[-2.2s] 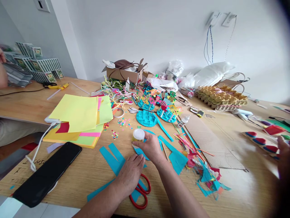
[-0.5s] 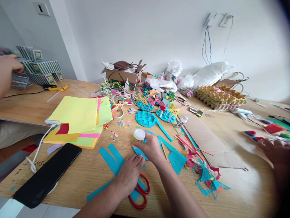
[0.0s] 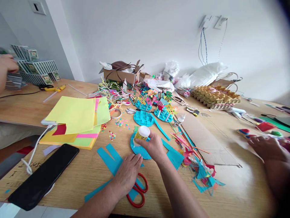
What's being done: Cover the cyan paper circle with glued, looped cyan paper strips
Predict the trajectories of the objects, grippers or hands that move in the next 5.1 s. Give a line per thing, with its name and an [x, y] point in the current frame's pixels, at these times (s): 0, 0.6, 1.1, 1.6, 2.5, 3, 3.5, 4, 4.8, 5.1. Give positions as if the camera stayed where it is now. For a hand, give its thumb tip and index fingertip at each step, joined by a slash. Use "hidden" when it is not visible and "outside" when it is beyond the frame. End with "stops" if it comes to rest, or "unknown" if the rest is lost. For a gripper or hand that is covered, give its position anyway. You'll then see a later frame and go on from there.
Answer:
glue bottle with yellow label: [142, 135] [148, 137] [146, 138] [139, 137] [139, 137] [149, 138] stops
right hand: [136, 139]/[137, 135] [141, 141]/[142, 138] [140, 142]/[142, 138] [133, 142]/[136, 138] [133, 142]/[136, 138] [142, 142]/[143, 139] stops

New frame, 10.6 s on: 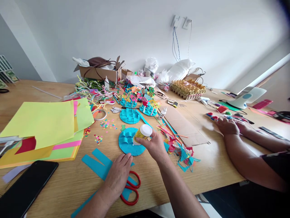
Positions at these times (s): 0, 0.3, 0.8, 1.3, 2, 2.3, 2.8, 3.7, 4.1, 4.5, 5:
glue bottle with yellow label: [144, 133] [146, 134] [144, 136] [143, 137] [142, 136] [142, 136] [141, 136] [141, 136] [146, 135] [150, 134] [149, 136]
left hand: [126, 163]/[133, 157] [127, 163]/[133, 158] [127, 163]/[133, 157] [133, 163]/[139, 158] [132, 164]/[138, 158] [133, 165]/[138, 158] [132, 165]/[138, 158] [132, 165]/[138, 158] [132, 165]/[138, 158] [135, 164]/[141, 159] [141, 163]/[144, 159]
right hand: [135, 139]/[137, 135] [139, 139]/[141, 134] [138, 140]/[140, 136] [137, 140]/[138, 138] [137, 140]/[138, 137] [136, 140]/[137, 138] [136, 141]/[137, 137] [136, 141]/[137, 138] [140, 139]/[141, 136] [144, 139]/[145, 135] [144, 140]/[145, 138]

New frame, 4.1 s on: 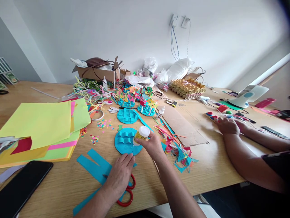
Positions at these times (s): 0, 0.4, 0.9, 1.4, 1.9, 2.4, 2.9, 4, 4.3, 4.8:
left hand: [128, 165]/[135, 158] [131, 164]/[137, 159] [137, 163]/[140, 159] [137, 165]/[140, 159] [136, 165]/[140, 159] [136, 164]/[140, 159] stops

